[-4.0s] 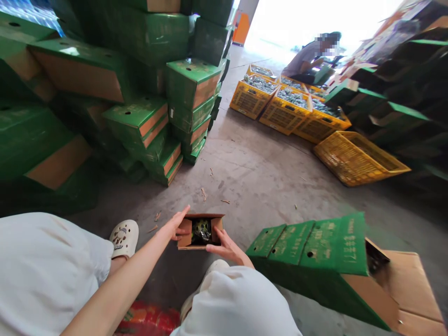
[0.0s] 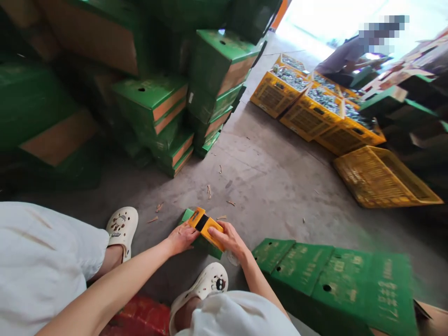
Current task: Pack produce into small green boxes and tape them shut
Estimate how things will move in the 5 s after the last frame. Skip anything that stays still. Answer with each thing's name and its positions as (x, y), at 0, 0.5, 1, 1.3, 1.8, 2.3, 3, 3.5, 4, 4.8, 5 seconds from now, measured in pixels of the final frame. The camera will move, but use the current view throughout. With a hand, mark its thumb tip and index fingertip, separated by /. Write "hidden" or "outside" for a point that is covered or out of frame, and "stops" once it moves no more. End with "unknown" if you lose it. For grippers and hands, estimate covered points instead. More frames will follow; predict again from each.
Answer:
small green cardboard box: (201, 235) (196, 233) (196, 233) (196, 233) (196, 233) (196, 233) (196, 233) (196, 233) (192, 231) (197, 234) (196, 235)
yellow tape dispenser: (208, 229) (202, 238) (200, 231) (197, 230) (197, 232) (196, 229) (199, 232) (198, 230) (198, 231) (200, 230) (204, 234)
left hand: (191, 248)/(202, 231) (195, 246)/(206, 228) (197, 241)/(201, 227) (175, 228)/(181, 220) (186, 215)/(187, 223) (186, 215)/(183, 219) (160, 205)/(160, 209) (171, 211)/(169, 215) (178, 215)/(175, 210) (184, 240)/(193, 213) (184, 236)/(191, 213)
right hand: (207, 229)/(214, 236) (199, 234)/(211, 239) (197, 231)/(208, 237) (197, 231)/(208, 236) (196, 231)/(208, 235) (195, 230)/(207, 236) (198, 231)/(212, 236) (196, 229)/(211, 235) (196, 228)/(210, 234) (194, 229)/(209, 236) (198, 235)/(214, 240)

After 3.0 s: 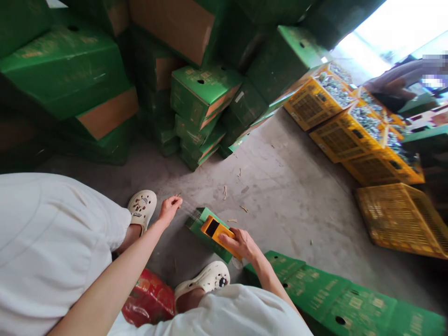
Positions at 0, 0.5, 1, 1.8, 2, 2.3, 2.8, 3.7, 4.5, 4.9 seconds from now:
small green cardboard box: (211, 233) (211, 233) (210, 230) (217, 237) (216, 237) (217, 238) (219, 240) (218, 240) (209, 242) (210, 241)
yellow tape dispenser: (220, 235) (218, 232) (218, 233) (220, 233) (225, 239) (229, 244) (228, 244) (236, 254) (226, 262) (232, 270)
left hand: (184, 199)/(182, 201) (190, 205)/(187, 208) (195, 210)/(192, 204) (201, 237)/(212, 212) (201, 234)/(210, 213) (201, 235)/(210, 213) (199, 247)/(217, 215) (201, 241)/(217, 220) (196, 247)/(217, 230) (196, 247)/(217, 230)
right hand: (219, 235)/(231, 242) (217, 232)/(230, 240) (217, 231)/(229, 240) (215, 231)/(227, 240) (220, 238)/(233, 247) (224, 242)/(237, 251) (222, 239)/(232, 247) (232, 250)/(241, 258) (226, 257)/(231, 265) (230, 264)/(236, 271)

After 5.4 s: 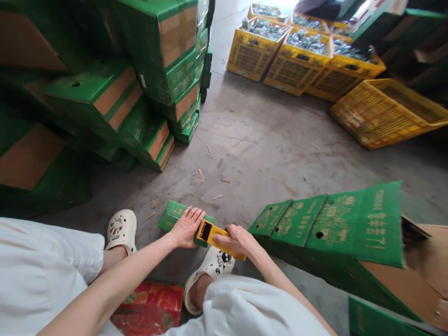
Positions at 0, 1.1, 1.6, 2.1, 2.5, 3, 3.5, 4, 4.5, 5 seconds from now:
small green cardboard box: (186, 224) (184, 227) (186, 227) (186, 226) (189, 214) (184, 211) (184, 211) (184, 211) (186, 209) (174, 205)
yellow tape dispenser: (218, 239) (250, 255) (239, 244) (231, 240) (224, 221) (211, 228) (232, 234) (228, 226) (216, 220) (197, 213)
left hand: (199, 241)/(207, 213) (205, 248)/(217, 219) (207, 248)/(216, 221) (186, 243)/(204, 215) (194, 209)/(185, 193) (194, 215)/(192, 218) (166, 193)/(164, 199) (173, 196)/(172, 203) (187, 208)/(179, 192) (168, 211)/(162, 190)
right hand: (214, 237)/(223, 241) (246, 252)/(258, 258) (233, 240)/(239, 239) (227, 236)/(234, 236) (223, 218)/(228, 228) (209, 227)/(221, 233) (228, 232)/(238, 238) (224, 225)/(235, 230) (210, 218)/(221, 224) (196, 212)/(205, 218)

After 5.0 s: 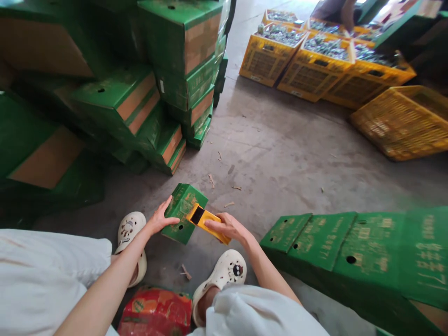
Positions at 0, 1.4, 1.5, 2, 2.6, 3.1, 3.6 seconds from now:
small green cardboard box: (184, 214) (184, 213) (183, 212) (183, 200) (195, 223) (189, 217) (184, 205)
yellow tape dispenser: (209, 224) (210, 235) (209, 234) (201, 226) (229, 256) (222, 247) (206, 232)
left hand: (177, 219)/(172, 196) (175, 215)/(174, 194) (174, 213)/(172, 193) (181, 223)/(180, 194) (187, 237)/(186, 204) (179, 223)/(179, 199) (184, 226)/(181, 193)
right hand: (208, 224)/(217, 230) (207, 233)/(214, 240) (205, 231)/(212, 238) (197, 222)/(205, 231) (225, 252)/(231, 260) (217, 245)/(226, 251) (201, 228)/(208, 235)

